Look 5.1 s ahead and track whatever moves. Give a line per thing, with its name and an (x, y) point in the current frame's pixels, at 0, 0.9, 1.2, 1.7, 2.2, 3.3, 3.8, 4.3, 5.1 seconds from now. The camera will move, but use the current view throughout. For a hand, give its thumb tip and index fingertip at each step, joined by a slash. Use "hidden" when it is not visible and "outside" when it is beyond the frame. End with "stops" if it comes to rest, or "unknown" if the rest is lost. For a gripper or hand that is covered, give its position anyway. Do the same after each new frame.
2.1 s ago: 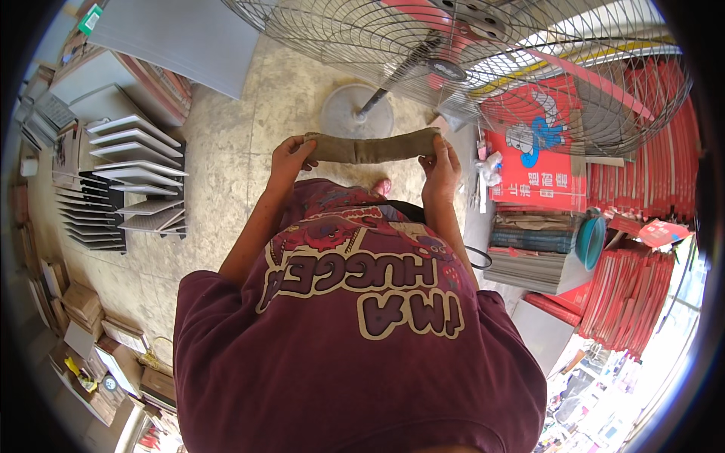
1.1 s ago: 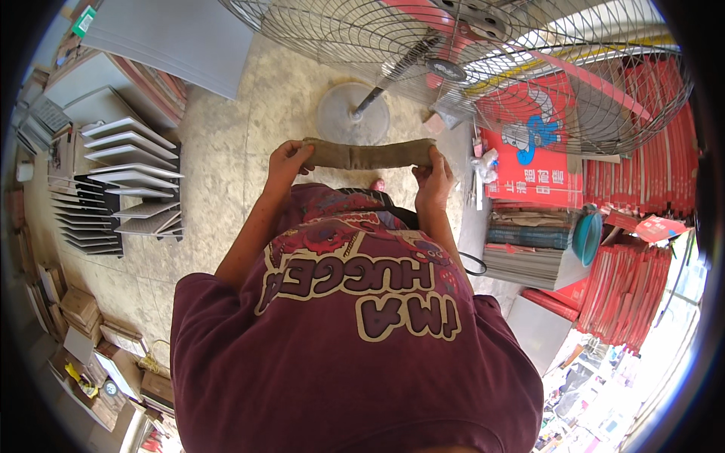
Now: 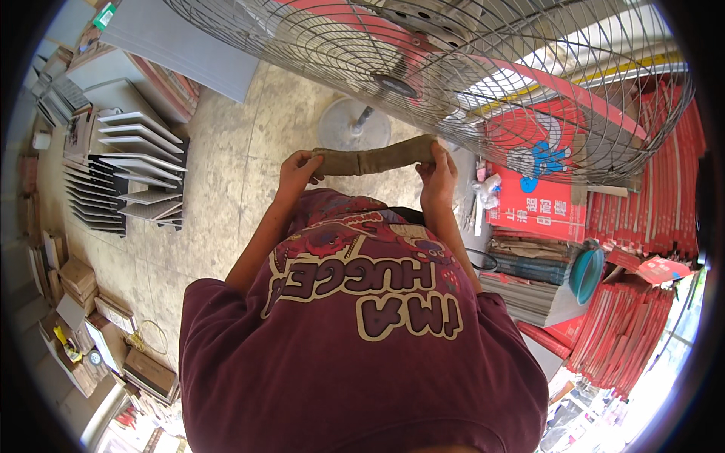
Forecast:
folded gray-brown cloth: (374, 161) (384, 177) (383, 171) (365, 155) (344, 145) (310, 91) (373, 107) (442, 138) (424, 127)
left hand: (319, 157)/(319, 157) (332, 177)/(330, 178) (332, 167)/(331, 167) (311, 147)/(313, 146) (289, 134)/(292, 131) (239, 43)/(242, 45) (305, 65)/(305, 68) (373, 117)/(369, 119) (345, 112)/(345, 113)
right hand: (437, 146)/(429, 145) (439, 157)/(433, 157) (442, 157)/(435, 156) (429, 146)/(424, 146) (410, 146)/(405, 146) (395, 131)/(391, 129) (456, 147)/(453, 143) (534, 168)/(528, 164) (523, 157)/(520, 154)

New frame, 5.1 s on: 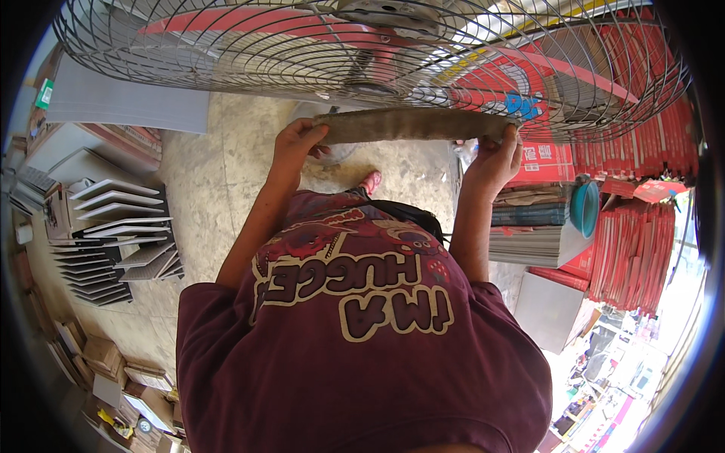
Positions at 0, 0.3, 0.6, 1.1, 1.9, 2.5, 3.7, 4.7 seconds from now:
folded gray-brown cloth: (410, 123) (388, 117) (353, 113) (271, 101) (354, 104) (453, 139) (302, 109) (348, 103)
left hand: (323, 127)/(322, 127) (290, 114)/(292, 115) (249, 105)/(252, 106) (136, 78)/(136, 74) (240, 67)/(231, 66) (374, 136)/(365, 131) (183, 86)/(182, 82) (247, 70)/(236, 70)
right hand: (514, 130)/(510, 128) (497, 127)/(491, 123) (472, 119)/(466, 118) (395, 129)/(393, 120) (464, 130)/(459, 125) (546, 140)/(542, 139) (412, 124)/(411, 115) (463, 130)/(460, 123)

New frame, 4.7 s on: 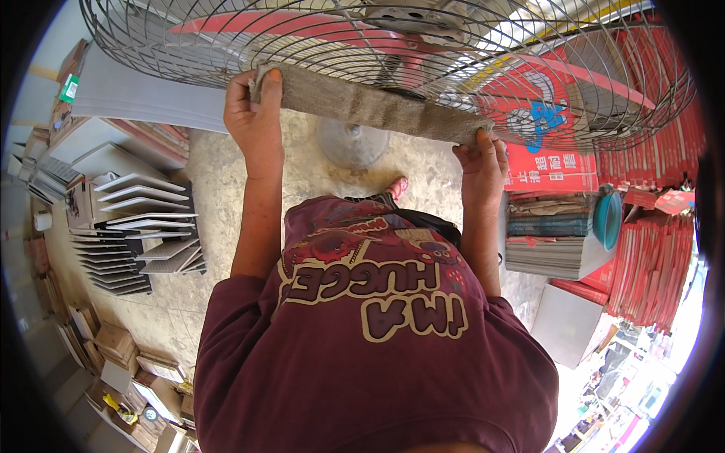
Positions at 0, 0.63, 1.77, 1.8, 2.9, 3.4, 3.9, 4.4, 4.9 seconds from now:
folded gray-brown cloth: (374, 108) (471, 134) (377, 117) (370, 117) (385, 108) (466, 135) (492, 136) (461, 126) (430, 119)
left hand: (276, 73)/(266, 73) (386, 125)/(379, 123) (273, 112)/(272, 114) (267, 111)/(265, 113) (281, 75)/(270, 72) (383, 117)/(375, 113) (405, 132)/(399, 127) (365, 109)/(360, 108) (328, 103)/(326, 102)
right hand: (486, 136)/(483, 129) (569, 154)/(564, 150) (487, 124)/(484, 120) (482, 124)/(479, 119) (496, 132)/(493, 125) (555, 149)/(553, 144) (592, 155)/(590, 152) (563, 148)/(561, 144) (537, 140)/(534, 132)

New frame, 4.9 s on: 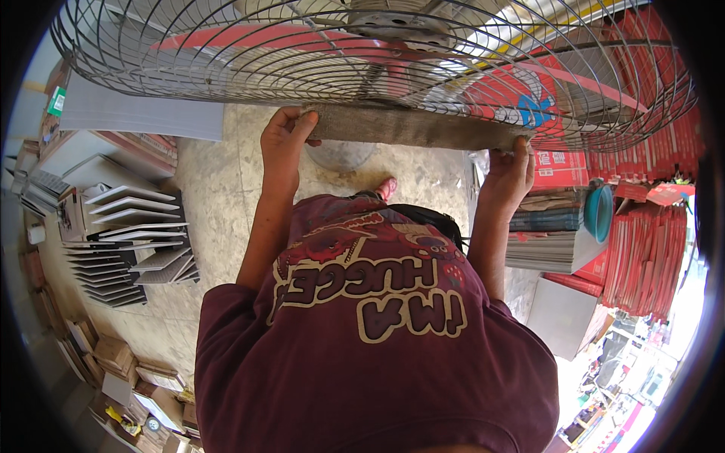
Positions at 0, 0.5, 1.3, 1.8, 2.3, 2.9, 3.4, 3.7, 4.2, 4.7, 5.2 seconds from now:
folded gray-brown cloth: (415, 128) (347, 132) (336, 118) (405, 128) (454, 133) (355, 125) (349, 122) (405, 129) (315, 118) (375, 125) (373, 130)
left hand: (312, 115)/(310, 113) (241, 114)/(241, 112) (222, 91)/(219, 92) (298, 103)/(292, 102) (348, 123)/(345, 122) (262, 113)/(262, 116) (265, 106)/(267, 111) (327, 111)/(328, 116) (229, 111)/(233, 114) (299, 110)/(300, 114) (308, 112)/(307, 114)
right hand: (524, 144)/(521, 136) (453, 139)/(451, 132) (453, 144)/(451, 135) (519, 144)/(514, 136) (564, 143)/(563, 137) (442, 136)/(443, 131) (433, 129)/(432, 124) (480, 142)/(480, 140) (395, 127)/(391, 124) (452, 140)/(451, 138) (443, 140)/(442, 138)

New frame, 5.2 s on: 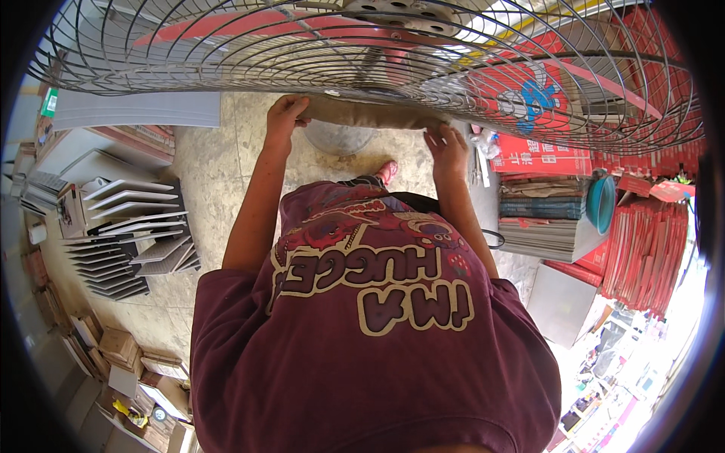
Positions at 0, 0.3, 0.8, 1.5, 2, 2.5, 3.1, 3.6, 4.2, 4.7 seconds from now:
folded gray-brown cloth: (372, 116) (319, 107) (380, 113) (332, 108) (356, 140) (362, 148) (344, 127) (337, 145) (350, 140) (366, 131)
left hand: (303, 98)/(302, 100) (239, 102)/(243, 101) (309, 101)/(311, 102) (247, 108)/(251, 105) (306, 146)/(297, 134) (368, 168)/(365, 138) (350, 135)/(345, 122) (343, 138)/(340, 134) (353, 133)/(352, 132) (367, 138)/(363, 127)
right hand: (445, 127)/(444, 124) (402, 115)/(398, 113) (461, 129)/(461, 127) (419, 119)/(417, 113) (408, 136)/(411, 124) (380, 152)/(380, 134) (347, 163)/(350, 140) (339, 167)/(344, 158) (353, 151)/(357, 150) (365, 147)/(367, 142)

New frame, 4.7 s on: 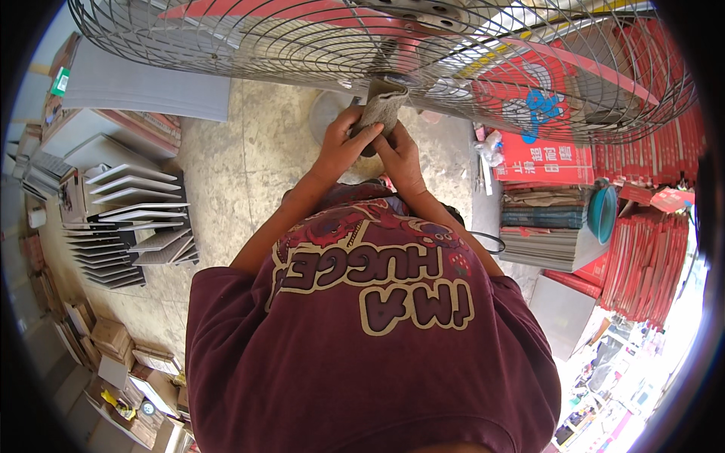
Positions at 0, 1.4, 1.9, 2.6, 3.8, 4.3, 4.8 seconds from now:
folded gray-brown cloth: (376, 120) (381, 129) (387, 124) (393, 131) (403, 139) (411, 133) (410, 139)
left hand: (377, 126)/(373, 116) (382, 124)/(384, 119) (387, 128)/(391, 123) (386, 141)/(383, 139) (397, 151)/(390, 156) stops
right hand: (374, 135)/(376, 132) (384, 135)/(388, 137) (393, 135)/(398, 123) (403, 126)/(401, 123) (421, 121)/(414, 119) (426, 126)/(428, 117) (432, 120)/(422, 119)

